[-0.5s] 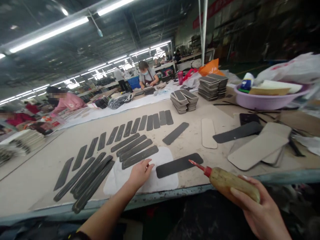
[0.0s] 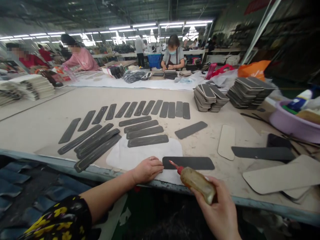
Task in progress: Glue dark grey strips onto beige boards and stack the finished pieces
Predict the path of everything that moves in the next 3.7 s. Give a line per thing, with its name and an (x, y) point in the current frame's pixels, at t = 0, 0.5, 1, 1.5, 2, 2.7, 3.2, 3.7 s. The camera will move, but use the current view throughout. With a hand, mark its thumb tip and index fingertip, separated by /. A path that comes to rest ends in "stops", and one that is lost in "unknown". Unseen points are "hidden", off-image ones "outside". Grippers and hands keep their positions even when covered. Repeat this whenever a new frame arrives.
glue bottle with red nozzle: (197, 183) (188, 176) (226, 182) (210, 184) (188, 184) (245, 194) (206, 183) (243, 184)
right hand: (198, 188)/(206, 180) (189, 179)/(195, 173) (224, 183)/(238, 180) (208, 187)/(220, 180) (188, 187)/(195, 180) (244, 195)/(259, 194) (207, 188)/(215, 181) (241, 186)/(256, 184)

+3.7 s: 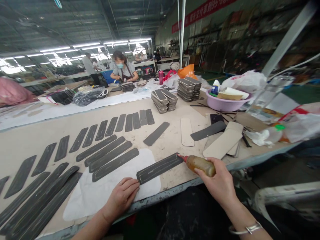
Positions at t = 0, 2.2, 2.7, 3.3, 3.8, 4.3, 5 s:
glue bottle with red nozzle: (199, 165) (222, 176) (224, 177) (222, 177) (196, 183) (171, 184) (187, 168)
dark grey strip: (160, 168) (105, 187) stops
dark grey strip: (157, 133) (157, 133) (158, 132) (169, 162) (172, 173) (166, 163) (165, 163)
left hand: (135, 189)/(141, 185) (70, 191)/(77, 190) (150, 146)/(150, 148) (149, 168)/(148, 172) (145, 189)/(149, 182) (148, 185)/(152, 183) (147, 185)/(151, 183)
right hand: (199, 167)/(207, 160) (227, 177)/(231, 170) (229, 179)/(232, 171) (226, 180)/(229, 171) (197, 188)/(204, 176) (172, 187)/(176, 176) (188, 171)/(192, 164)

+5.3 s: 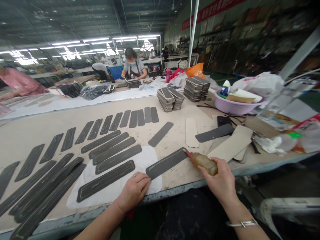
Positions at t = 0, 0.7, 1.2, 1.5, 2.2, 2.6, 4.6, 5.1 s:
glue bottle with red nozzle: (203, 163) (172, 181) (185, 184) (205, 171) (198, 169) (205, 158) hidden hidden
dark grey strip: (167, 163) (169, 162) (169, 162) (168, 162) (167, 162) (166, 163) (129, 181) (114, 193)
left hand: (148, 183)/(152, 181) (148, 183)/(152, 182) (148, 183)/(151, 182) (148, 182)/(152, 181) (148, 182)/(152, 181) (148, 182)/(151, 181) (82, 219)/(90, 216) (55, 235)/(66, 230)
right hand: (203, 164)/(209, 159) (172, 184)/(176, 174) (185, 187)/(189, 177) (204, 173)/(211, 166) (199, 172)/(204, 164) (204, 160)/(211, 154) unknown

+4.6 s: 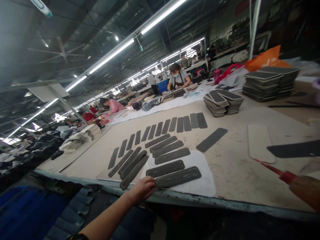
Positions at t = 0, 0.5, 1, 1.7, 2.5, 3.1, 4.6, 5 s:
glue bottle with red nozzle: hidden hidden outside outside outside (272, 193) (292, 190) (306, 194)
dark grey strip: (178, 177) (166, 184) (167, 181) stops
dark grey strip: (211, 139) (211, 139) (211, 139) (220, 149) (238, 171) (234, 171) (229, 170) (229, 171)
left hand: (152, 188)/(156, 189) (140, 191)/(144, 191) (189, 154)/(190, 154) (211, 149)/(212, 152) (206, 166)/(206, 170) (204, 174)/(207, 174) (203, 177)/(206, 179) (202, 175)/(205, 179)

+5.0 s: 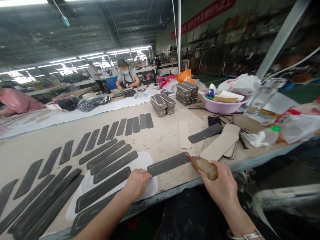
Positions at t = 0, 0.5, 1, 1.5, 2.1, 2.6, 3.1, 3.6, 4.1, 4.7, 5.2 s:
glue bottle with red nozzle: (203, 167) (169, 176) (172, 181) (203, 174) (188, 176) (215, 167) (217, 170) (214, 171) (212, 169) (245, 160) (250, 163)
dark grey strip: (169, 164) (171, 163) (172, 163) (172, 164) (172, 163) (172, 164) (171, 164) (172, 164) (171, 164) (172, 165) (181, 163)
right hand: (203, 169)/(211, 163) (171, 179)/(174, 170) (173, 186)/(175, 175) (203, 176)/(209, 169) (187, 179)/(189, 170) (212, 168)/(220, 163) (215, 172)/(223, 166) (210, 172)/(218, 166) (207, 171)/(214, 165) (246, 164)/(238, 162) (246, 166)/(236, 161)

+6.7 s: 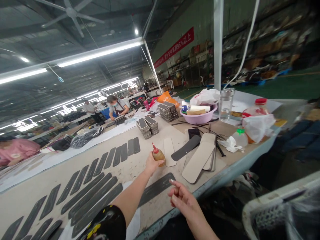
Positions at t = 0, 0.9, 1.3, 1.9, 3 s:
glue bottle with red nozzle: (158, 156) (166, 145) stops
left hand: (164, 161)/(157, 153) (166, 161)/(163, 148) (165, 202)/(176, 183) (167, 214)/(182, 196) (134, 222)/(138, 213)
right hand: (174, 196)/(170, 183) (181, 188)/(178, 179) (186, 185)/(186, 174) (178, 190)/(177, 186) (188, 186)/(188, 188)

